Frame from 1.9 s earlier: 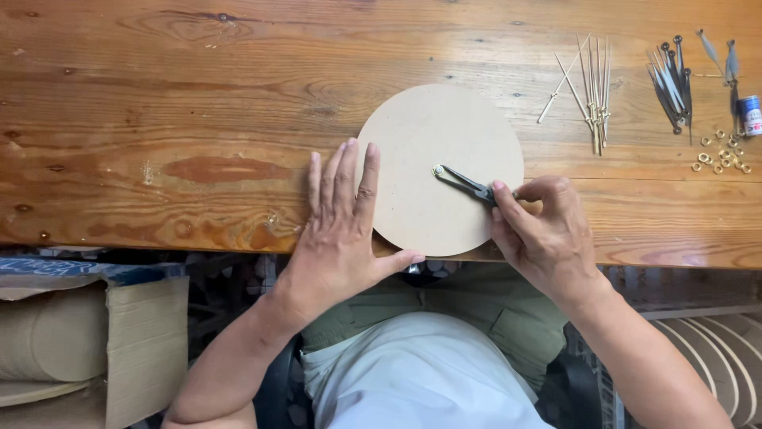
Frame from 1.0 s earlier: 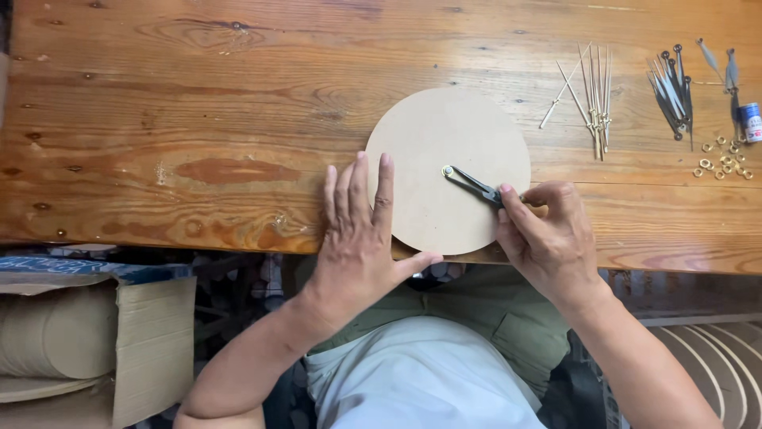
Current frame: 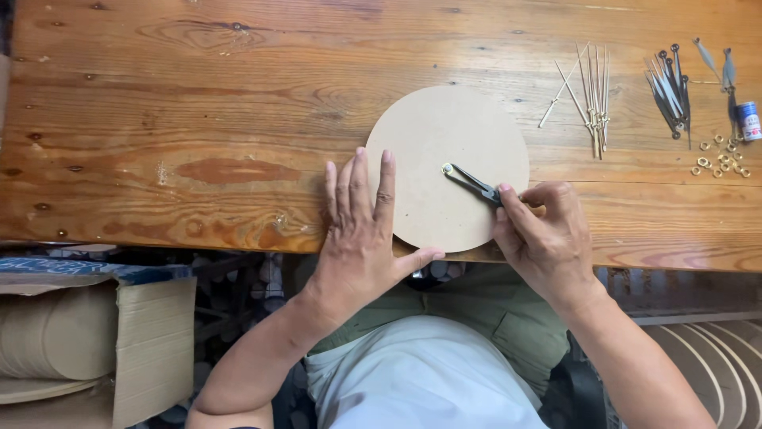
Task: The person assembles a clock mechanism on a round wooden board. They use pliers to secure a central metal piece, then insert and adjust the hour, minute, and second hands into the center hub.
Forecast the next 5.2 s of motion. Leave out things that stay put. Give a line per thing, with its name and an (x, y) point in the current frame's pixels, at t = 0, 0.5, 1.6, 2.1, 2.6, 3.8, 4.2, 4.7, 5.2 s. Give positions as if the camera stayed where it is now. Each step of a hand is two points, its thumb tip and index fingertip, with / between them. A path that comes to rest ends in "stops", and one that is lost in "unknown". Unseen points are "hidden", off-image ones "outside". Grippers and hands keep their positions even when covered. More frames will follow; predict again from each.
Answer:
yellow-handled needle-nose pliers: (494, 195) (497, 189) (506, 183) stops
right hand: (506, 208)/(502, 186) (506, 208)/(504, 178) (509, 202)/(543, 208) (516, 199)/(537, 206) (517, 200)/(512, 171) (514, 198)/(539, 209) stops

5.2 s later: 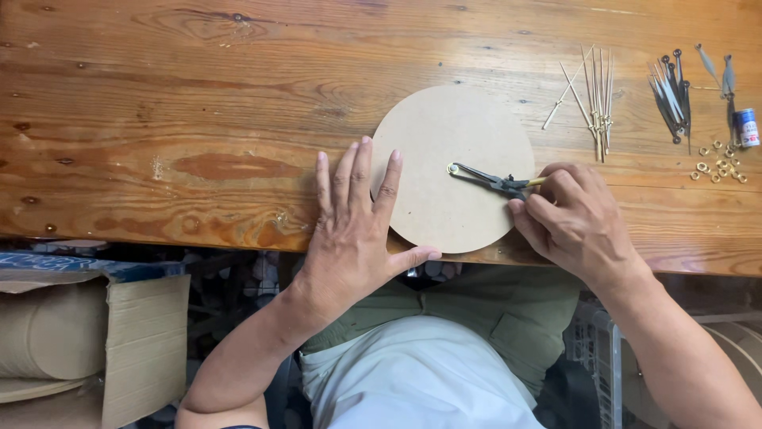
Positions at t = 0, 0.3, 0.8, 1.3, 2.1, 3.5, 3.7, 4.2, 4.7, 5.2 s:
yellow-handled needle-nose pliers: (510, 186) (508, 186) (509, 187) (507, 185) (503, 185) (502, 190) (503, 189) (503, 189) (501, 187) (571, 192)
left hand: (442, 254)/(398, 152) (444, 207)/(446, 161) (461, 171)/(449, 174) (464, 177)/(455, 172) (426, 258)/(391, 134) (465, 256)/(394, 166) (443, 272)/(387, 148) (425, 255)/(390, 129) (440, 252)/(392, 140) (454, 241)/(428, 149)
right hand: (513, 200)/(539, 210) (512, 200)/(539, 210) (514, 204)/(540, 209) (512, 204)/(492, 178) (513, 201)/(494, 179) (513, 204)/(496, 182) (515, 203)/(497, 182) (514, 202)/(496, 183) (516, 201)/(496, 179) (573, 207)/(576, 180)

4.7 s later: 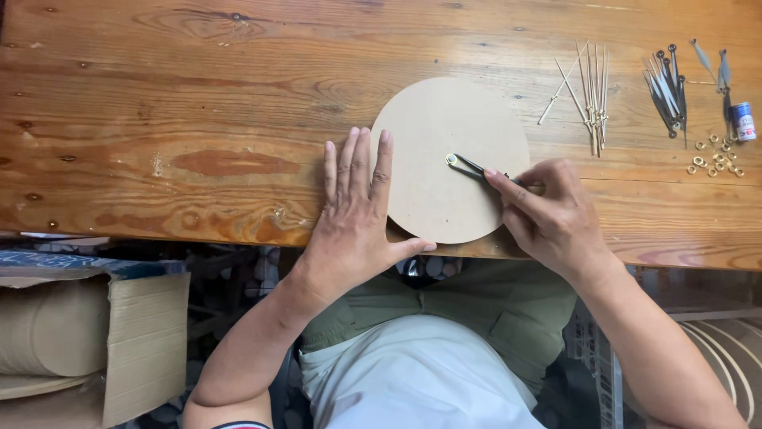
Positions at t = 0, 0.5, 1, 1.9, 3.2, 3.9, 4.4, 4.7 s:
round wooden clock board: (449, 160) (454, 156) (456, 158) (453, 158) (444, 114) (432, 124) stops
yellow-handled needle-nose pliers: (497, 180) (570, 185) outside (745, 226) outside stops
left hand: (438, 247)/(389, 136) (450, 234)/(424, 143) (447, 173)/(448, 159) (445, 256)/(432, 152) (357, 85)/(364, 132) (353, 89)/(357, 138) (355, 94)/(362, 140) (366, 100)/(365, 139)
right hand: (513, 196)/(492, 174) (570, 201)/(572, 175) outside (723, 203)/(715, 219) (517, 89)/(517, 83) (419, 165)/(444, 127) (420, 170)/(447, 130) (425, 168)/(449, 129)

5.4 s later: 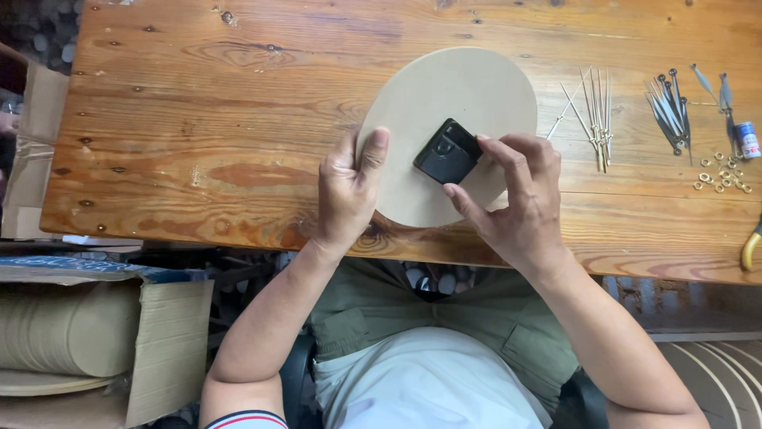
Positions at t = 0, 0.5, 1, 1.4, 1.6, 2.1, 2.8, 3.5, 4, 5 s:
round wooden clock board: (446, 137) (461, 182) (456, 155) (474, 167) (475, 168) (458, 157) (463, 151) (467, 158) stops
left hand: (379, 132)/(383, 154) (421, 254)/(432, 195) (395, 172)/(414, 166) (414, 182)/(434, 182) (415, 181)/(436, 182) (403, 153)/(421, 153) (419, 143)/(393, 129) (421, 135)/(392, 131) (408, 119)/(391, 121) (415, 71)/(406, 73)
right hand: (446, 185)/(480, 130) (542, 168)/(530, 124) (525, 171)/(556, 115) (468, 178)/(479, 170) (477, 174)/(483, 172) (530, 137)/(533, 111) (534, 137)/(535, 120) (539, 134)/(538, 126) (689, 86)/(693, 94) (701, 71)/(705, 77)

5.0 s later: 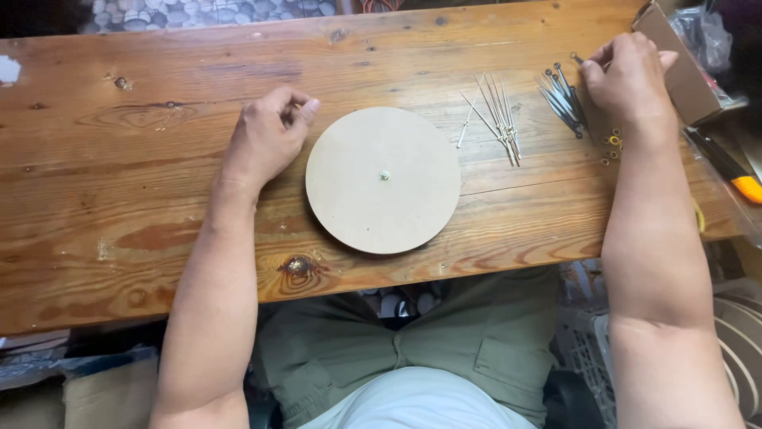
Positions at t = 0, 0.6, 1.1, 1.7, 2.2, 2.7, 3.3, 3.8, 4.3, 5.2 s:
short black clock hand: (581, 62) (392, 126) (390, 139) (386, 163) (396, 167) (396, 167) (392, 166) (383, 171) (381, 174) (376, 171)
left hand: (316, 106)/(311, 110) (362, 133)/(364, 120) (383, 143)/(383, 131) (377, 168)/(379, 166) (379, 176)/(379, 175) stops
right hand: (585, 65)/(590, 69) (405, 133)/(402, 124) (399, 149)/(399, 136) (397, 171)/(395, 163) (399, 179)/(398, 169) (396, 181)/(394, 172) (393, 172)/(392, 169) (396, 172)/(394, 172) (398, 175)/(398, 175) (402, 174)/(401, 174)

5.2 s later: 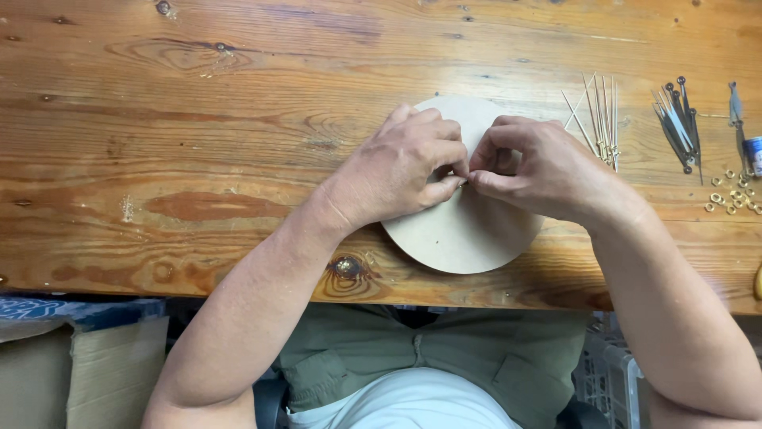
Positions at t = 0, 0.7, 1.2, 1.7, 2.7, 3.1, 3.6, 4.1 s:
left hand: (458, 181)/(454, 180) (433, 183)/(440, 198) (430, 178)/(442, 192) (434, 184)/(440, 200) (440, 196)/(440, 199) (440, 199)/(441, 199) stops
right hand: (481, 180)/(479, 179) (475, 177)/(481, 178) (475, 174)/(479, 175) (479, 175)/(482, 179) (464, 177)/(478, 172) stops

